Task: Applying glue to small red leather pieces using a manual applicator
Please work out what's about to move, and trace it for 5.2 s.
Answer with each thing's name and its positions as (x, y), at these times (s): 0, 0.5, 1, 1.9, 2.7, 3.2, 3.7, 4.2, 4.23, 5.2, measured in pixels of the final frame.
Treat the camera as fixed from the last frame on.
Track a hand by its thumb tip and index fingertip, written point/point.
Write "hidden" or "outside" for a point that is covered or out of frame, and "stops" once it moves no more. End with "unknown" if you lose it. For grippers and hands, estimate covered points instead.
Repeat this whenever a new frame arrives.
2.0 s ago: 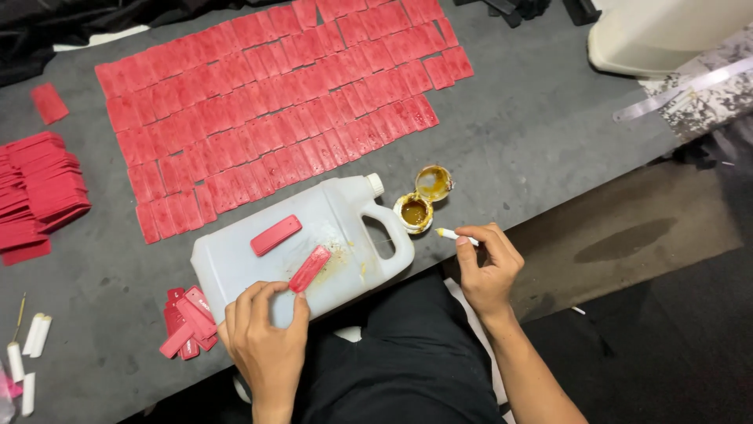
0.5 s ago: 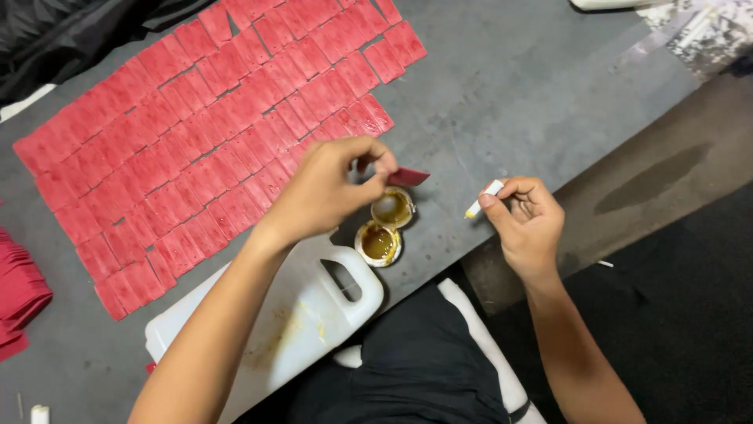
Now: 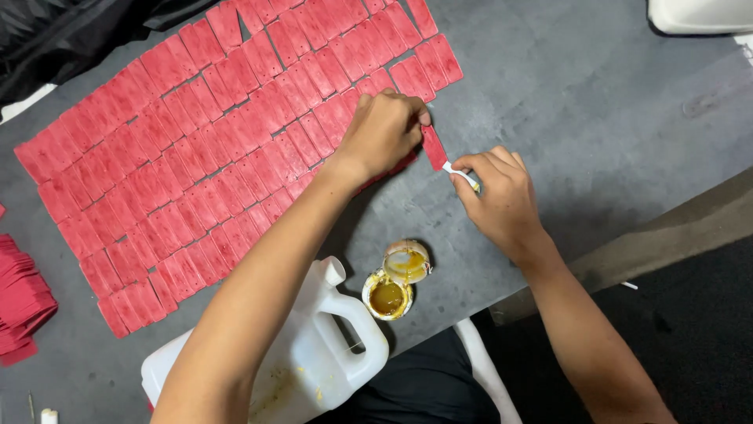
white glue applicator stick: (462, 175) (451, 172) (460, 173) (439, 160) (459, 226) (397, 345) (387, 287) (413, 289) (416, 292) hidden
small red leather piece: (433, 145) (429, 146) (421, 149) (405, 142) stops
small red leather piece: (218, 355) (218, 355) (218, 355) (218, 355) (218, 355) (205, 367) (253, 389) stops
left hand: (416, 131)/(421, 128) (407, 114)/(413, 108) (349, 154)/(346, 128) (161, 375)/(149, 367) (197, 394)/(167, 372) (193, 403)/(174, 389) (241, 423)/(221, 410) (240, 422)/(220, 413) (239, 422)/(217, 412) outside
right hand: (451, 176)/(454, 171) (448, 173)/(444, 171) (456, 174)/(455, 171) (437, 163)/(434, 158) (460, 234)/(449, 216) (407, 347)/(413, 329) (391, 288)/(391, 286) (433, 287)/(429, 281) (435, 291)/(433, 284) unknown

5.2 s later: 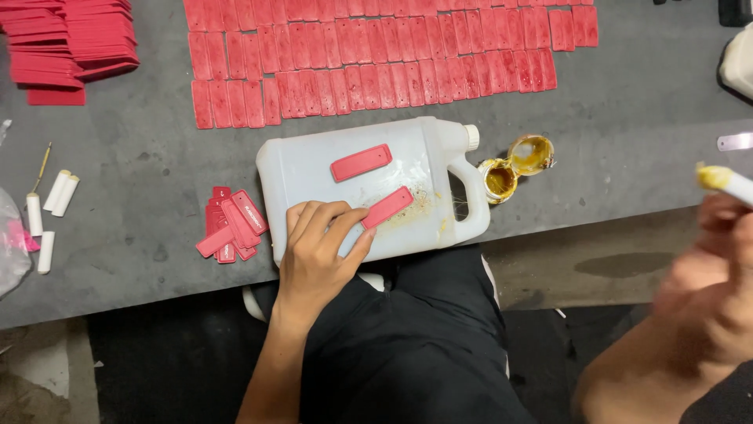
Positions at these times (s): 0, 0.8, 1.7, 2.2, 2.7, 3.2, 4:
white glue applicator stick: hidden (396, 202) (361, 217) (379, 206) (379, 215) (386, 218) (394, 215)
left hand: (370, 223)/(364, 214) (348, 213)/(352, 201) (329, 210)/(334, 194) stops

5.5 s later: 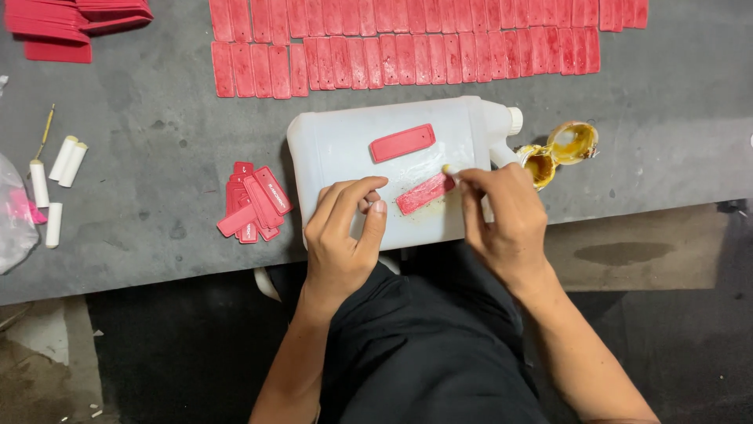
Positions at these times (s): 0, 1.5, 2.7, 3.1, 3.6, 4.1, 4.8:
white glue applicator stick: (452, 173) (460, 182) (431, 209) (410, 259) (520, 240) (578, 221) (639, 134)
small red leather piece: (425, 193) (425, 193) (425, 193) (425, 193) (433, 199) (508, 181) (611, 61)
left hand: (378, 197)/(385, 180) (376, 196)/(384, 179) (378, 196)/(386, 178) (378, 201)/(384, 182) (424, 223)/(419, 208) (508, 194)/(517, 173) (623, 42)/(639, 38)
right hand: (466, 180)/(457, 179) (474, 182)/(466, 189) (450, 217)/(439, 214) (426, 269)/(418, 264) (537, 250)/(531, 245) (591, 227)/(596, 220) (635, 127)/(650, 129)

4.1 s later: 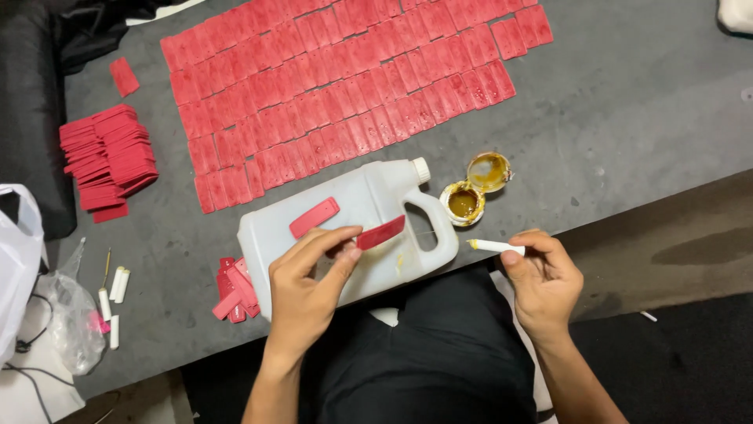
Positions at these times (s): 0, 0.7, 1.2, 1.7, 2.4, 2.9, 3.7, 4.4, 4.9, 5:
white glue applicator stick: (497, 246) (570, 140) (543, 107) (539, 105) (542, 102) (556, 77) (557, 70) (489, 192) (470, 190) (477, 191)
small red leather piece: (380, 232) (526, 81) (525, 84) (523, 80) (524, 76) (519, 69) stops
small red leather piece: (314, 217) (314, 217) (314, 217) (314, 217) (314, 217) (314, 217) (314, 217) (345, 242) stops
left hand: (360, 247)/(362, 229) (526, 63)/(539, 55) (516, 64)/(525, 59) (518, 37)/(527, 28) (315, 141)/(318, 127) (243, 243)/(240, 226) (269, 245)/(266, 231) (335, 257)/(319, 238) (337, 261)/(326, 247) (338, 262)/(326, 250)
right hand: (509, 250)/(516, 240) (565, 134)/(579, 131) (539, 111)/(541, 104) (540, 107)/(540, 104) (541, 103)/(540, 101) (552, 78)/(549, 77) (561, 76)/(551, 57) (498, 191)/(501, 184) (478, 187)/(483, 183) (493, 185)/(496, 182)

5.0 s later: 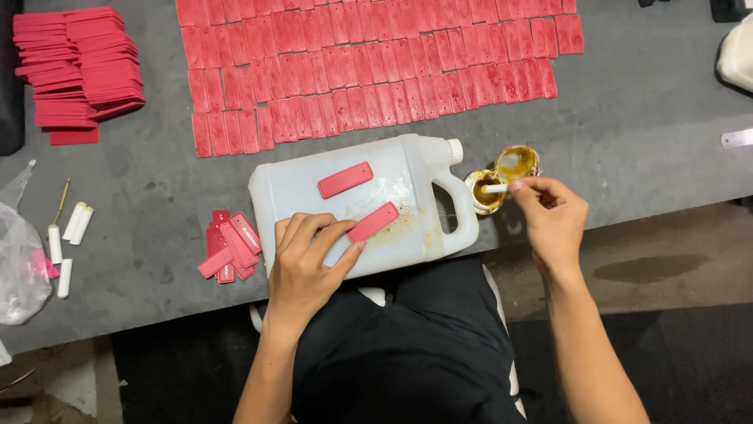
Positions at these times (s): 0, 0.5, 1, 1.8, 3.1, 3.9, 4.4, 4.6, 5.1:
white glue applicator stick: (497, 188) (702, 174) (484, 216) (358, 238) (348, 243) (355, 242) (346, 233) (382, 207) (361, 226)
left hand: (362, 239)/(352, 225) (351, 234)/(346, 228) (347, 238)/(345, 236) (322, 234)/(330, 231) (307, 231)/(318, 229) stops
right hand: (514, 185)/(517, 183) (727, 194)/(717, 180) (498, 219)/(500, 210) (372, 244)/(366, 239) (365, 240)/(357, 240) (373, 246)/(364, 247) (365, 233)/(356, 230) (389, 213)/(382, 210) (381, 226)/(370, 225)

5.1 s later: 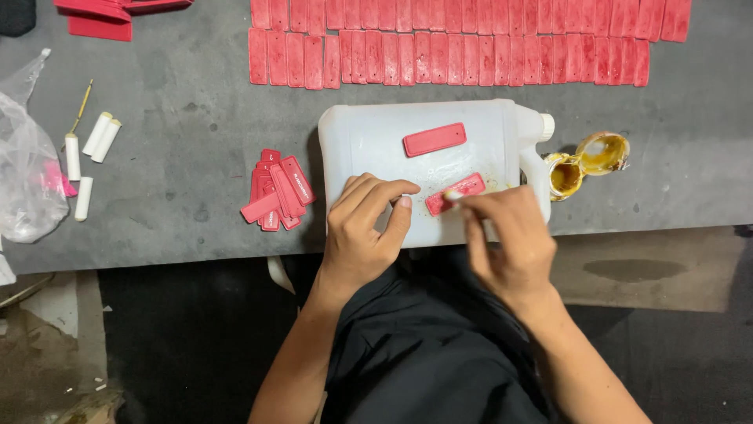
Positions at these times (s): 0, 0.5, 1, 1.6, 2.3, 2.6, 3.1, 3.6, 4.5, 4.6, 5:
white glue applicator stick: (455, 196) (469, 196) (492, 191) (497, 181) (486, 174) (489, 173) (487, 178) (481, 203) (462, 243) (494, 240) (570, 230)
small red leather piece: (455, 194) (455, 194) (455, 194) (455, 194) (455, 194) (455, 194) (455, 194) (455, 194) (455, 194) (459, 193) (473, 195)
left hand: (407, 193)/(420, 189) (407, 193)/(423, 190) (409, 193)/(422, 190) (409, 194)/(422, 190) (408, 192)/(422, 189) (407, 191)/(423, 187) (409, 192)/(424, 188) (411, 192)/(424, 189) (441, 211)/(435, 182) (448, 217)/(438, 192) (461, 217)/(461, 196)
right hand: (477, 200)/(467, 196) (481, 207)/(472, 203) (501, 203)/(493, 201) (506, 192)/(497, 189) (494, 182)/(488, 179) (496, 177)/(491, 175) (504, 184)/(496, 177) (495, 211)/(487, 206) (476, 254)/(468, 246) (510, 251)/(501, 241) (573, 233)/(581, 234)

